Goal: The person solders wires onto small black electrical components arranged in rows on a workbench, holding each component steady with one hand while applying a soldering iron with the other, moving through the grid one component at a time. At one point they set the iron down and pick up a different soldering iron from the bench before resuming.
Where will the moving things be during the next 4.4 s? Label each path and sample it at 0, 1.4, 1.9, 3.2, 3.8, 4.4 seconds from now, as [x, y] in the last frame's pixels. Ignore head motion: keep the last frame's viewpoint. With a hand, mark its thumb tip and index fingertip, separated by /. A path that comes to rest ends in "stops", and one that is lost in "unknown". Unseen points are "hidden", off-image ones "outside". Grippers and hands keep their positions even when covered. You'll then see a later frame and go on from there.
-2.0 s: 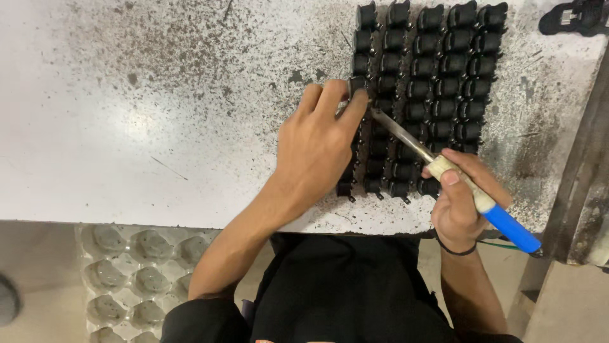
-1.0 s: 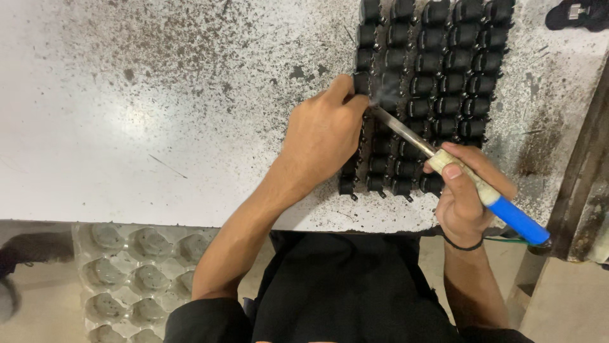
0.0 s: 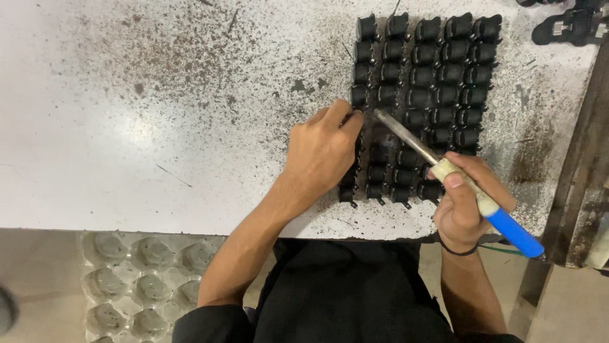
soldering iron with blue and cream handle: [458, 181] [451, 158] [456, 157] [453, 138] [452, 139] [460, 135]
left hand: [349, 130]/[357, 118] [349, 102]/[358, 93] [352, 105]/[355, 100] [349, 62]/[373, 38] [356, 75]/[363, 68] [354, 80]/[360, 74]
right hand: [453, 178]/[454, 160] [447, 152]/[441, 133] [452, 152]/[447, 133] [452, 131]/[449, 111] [451, 131]/[449, 112] [455, 128]/[451, 109]

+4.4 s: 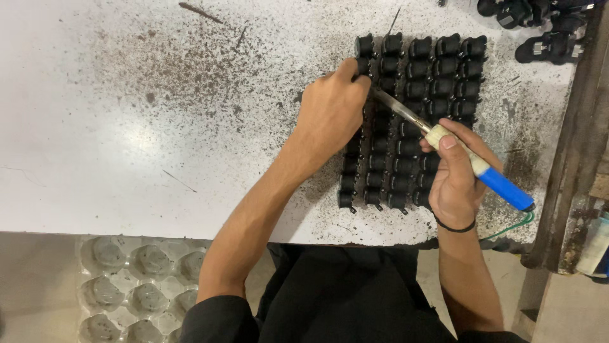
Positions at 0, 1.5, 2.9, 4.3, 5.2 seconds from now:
soldering iron with blue and cream handle: [452, 147] [452, 145] [460, 117] [459, 115] [460, 97]
left hand: [352, 95]/[358, 89] [356, 87]/[359, 83] [352, 74]/[359, 68] [351, 71]/[356, 67] [353, 51]/[360, 48]
right hand: [447, 140]/[444, 122] [455, 139]/[451, 120] [455, 109]/[449, 93] [456, 108]/[450, 95] [452, 88]/[448, 71]

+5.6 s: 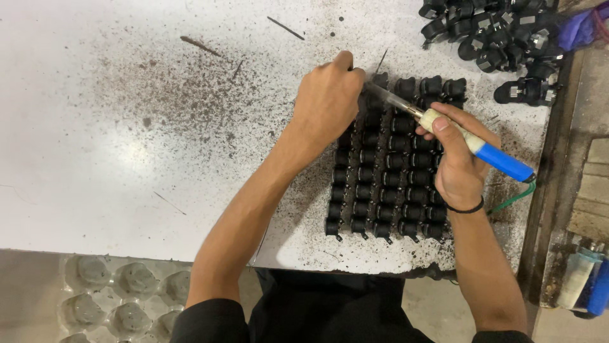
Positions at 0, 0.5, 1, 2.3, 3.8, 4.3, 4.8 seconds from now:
soldering iron with blue and cream handle: [447, 130] [450, 127] [445, 129] [466, 134] [461, 149] [453, 139] [454, 141]
left hand: [349, 87]/[350, 85] [346, 84]/[350, 84] [346, 83]/[347, 80] [368, 86]/[373, 84] [364, 94]/[370, 86] [368, 89]/[368, 89] [367, 93]/[370, 91]
right hand: [441, 121]/[436, 105] [443, 120]/[438, 104] [438, 121]/[434, 105] [462, 125]/[457, 110] [458, 138]/[455, 123] [446, 130]/[444, 115] [449, 131]/[446, 115]

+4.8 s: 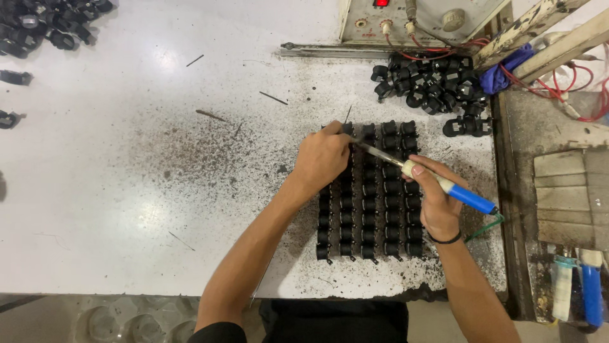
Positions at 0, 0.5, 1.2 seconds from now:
soldering iron with blue and cream handle: [424, 176] [422, 177] [423, 189]
right hand: [418, 168]/[414, 156] [417, 169]/[413, 157] [416, 179]/[411, 168]

